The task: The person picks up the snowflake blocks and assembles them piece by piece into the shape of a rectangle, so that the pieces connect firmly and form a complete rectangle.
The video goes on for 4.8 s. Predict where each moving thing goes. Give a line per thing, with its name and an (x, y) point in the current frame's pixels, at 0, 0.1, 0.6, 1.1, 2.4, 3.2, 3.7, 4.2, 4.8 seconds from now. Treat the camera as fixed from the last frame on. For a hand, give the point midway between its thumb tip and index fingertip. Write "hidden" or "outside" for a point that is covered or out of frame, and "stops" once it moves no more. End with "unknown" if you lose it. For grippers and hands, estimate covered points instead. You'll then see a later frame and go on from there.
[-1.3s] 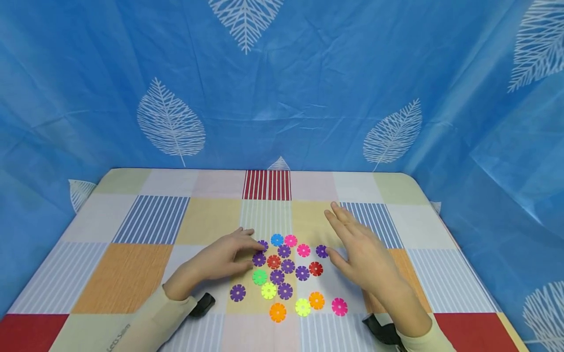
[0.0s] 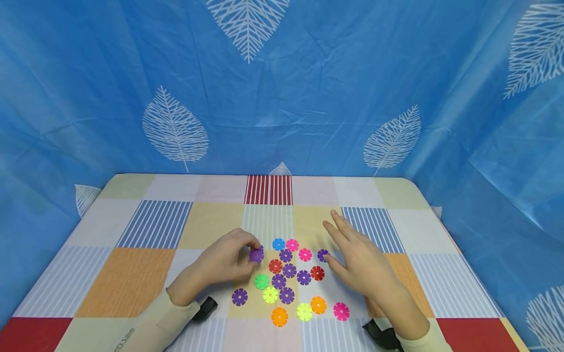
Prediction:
purple snowflake block: (256, 255) (257, 250) (255, 235) (251, 230) (261, 238) (263, 242) (263, 242) (264, 243) (270, 249)
red snowflake block: (317, 273) (317, 273) (317, 273) (317, 273) (317, 273) (319, 273) (319, 274) (320, 274) (319, 259)
left hand: (259, 259) (260, 255) (257, 239) (254, 233) (262, 243) (265, 246) (265, 246) (266, 247) (272, 252)

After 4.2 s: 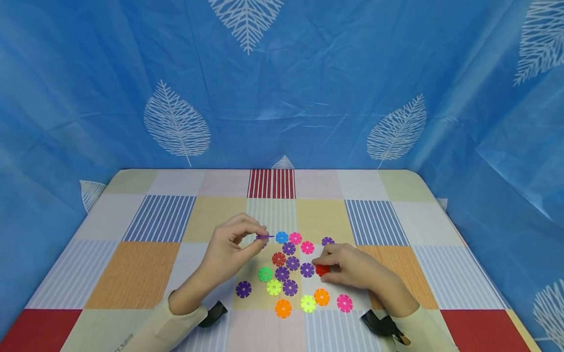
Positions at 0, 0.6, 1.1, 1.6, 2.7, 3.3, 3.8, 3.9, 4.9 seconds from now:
purple snowflake block: (265, 237) (271, 243) (280, 254) (284, 260) (288, 263) (286, 261) (288, 264) (288, 265) (286, 260)
red snowflake block: (323, 268) (321, 253) (312, 250) (304, 257) (304, 261) (304, 259) (303, 262) (302, 263) (305, 257)
left hand: (268, 240) (274, 246) (283, 257) (286, 261) (288, 265) (287, 262) (289, 267) (289, 268) (286, 261)
right hand: (317, 274) (317, 257) (308, 257) (299, 262) (300, 266) (298, 264) (298, 267) (297, 269) (301, 262)

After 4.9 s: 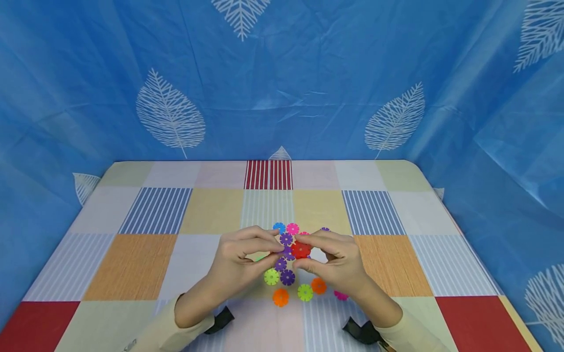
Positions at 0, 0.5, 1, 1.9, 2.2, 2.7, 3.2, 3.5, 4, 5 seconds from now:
purple snowflake block: (282, 252) (281, 250) (284, 255) (282, 253) (282, 253) (286, 257) (281, 253) (280, 253) (272, 255) (268, 251)
red snowflake block: (300, 249) (301, 247) (303, 244) (300, 246) (299, 248) (297, 253) (296, 251) (294, 254) (287, 252) (283, 248)
left hand: (282, 253) (282, 250) (285, 256) (285, 255) (284, 254) (287, 261) (287, 255) (295, 259) (291, 256) (288, 253)
right hand: (298, 255) (300, 250) (304, 252) (303, 248) (300, 252) (298, 256) (299, 257) (299, 259) (303, 245) (328, 233)

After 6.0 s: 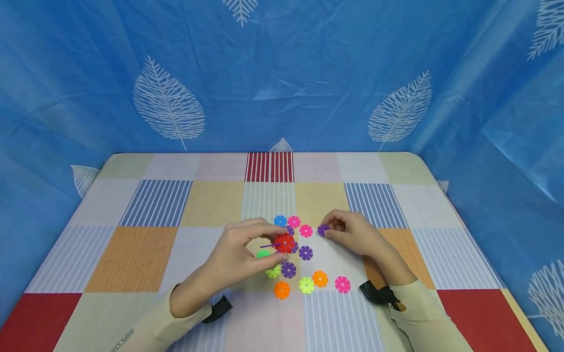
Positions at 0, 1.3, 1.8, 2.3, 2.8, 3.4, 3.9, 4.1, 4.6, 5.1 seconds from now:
purple snowflake block: (270, 245) (273, 247) (274, 250) (274, 252) (272, 255) (273, 253) (266, 254) (262, 249) (252, 237) (253, 237)
red snowflake block: (285, 243) (288, 246) (289, 248) (289, 249) (288, 252) (288, 251) (279, 254) (276, 251) (264, 238) (265, 238)
purple snowflake block: (323, 231) (312, 239) (309, 245) (307, 250) (305, 253) (303, 252) (295, 254) (294, 247) (278, 236) (279, 237)
right hand: (326, 231) (316, 244) (311, 249) (310, 253) (311, 256) (309, 255) (302, 256) (302, 250) (311, 232) (307, 256)

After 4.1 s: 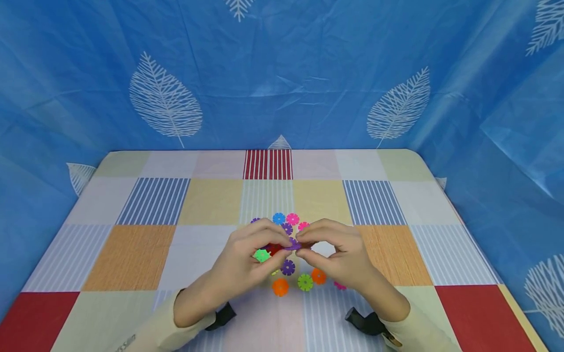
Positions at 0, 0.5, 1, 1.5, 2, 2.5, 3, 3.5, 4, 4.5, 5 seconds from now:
purple snowflake block: (260, 247) (250, 236) (252, 235) (252, 236) (253, 236) (253, 235) (254, 237) (256, 239) (260, 243) stops
red snowflake block: (274, 249) (262, 236) (263, 236) (264, 237) (265, 237) (265, 236) (266, 238) (269, 240) (273, 244) stops
purple snowflake block: (293, 245) (276, 235) (278, 235) (278, 236) (279, 236) (279, 236) (280, 237) (283, 240) (286, 245) stops
purple snowflake block: (304, 251) (304, 251) (304, 251) (308, 252) (311, 251) (313, 237) (318, 231) (317, 229) (309, 236) stops
left hand: (293, 252) (281, 239) (281, 239) (283, 239) (283, 239) (283, 239) (283, 240) (286, 244) (289, 248) stops
right hand: (300, 248) (309, 230) (306, 253) (311, 257) (313, 256) (312, 241) (317, 236) (317, 239) (314, 245) stops

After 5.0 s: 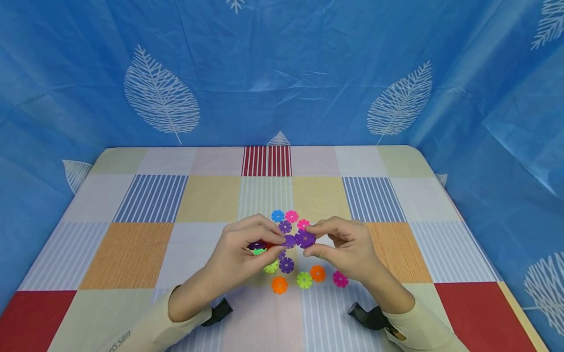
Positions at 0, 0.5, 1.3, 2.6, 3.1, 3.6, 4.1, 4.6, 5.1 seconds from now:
red snowflake block: (267, 244) (266, 247) (265, 246) (266, 246) (271, 241) (264, 254) (257, 246) stops
purple snowflake block: (285, 244) (287, 247) (287, 246) (290, 247) (286, 243) (277, 253) (268, 244) stops
purple snowflake block: (305, 239) (305, 241) (305, 241) (304, 244) (301, 240) (290, 249) (280, 241) stops
right hand: (310, 246) (311, 250) (311, 249) (309, 255) (307, 247) (299, 255) (302, 245) (307, 262) (304, 281)

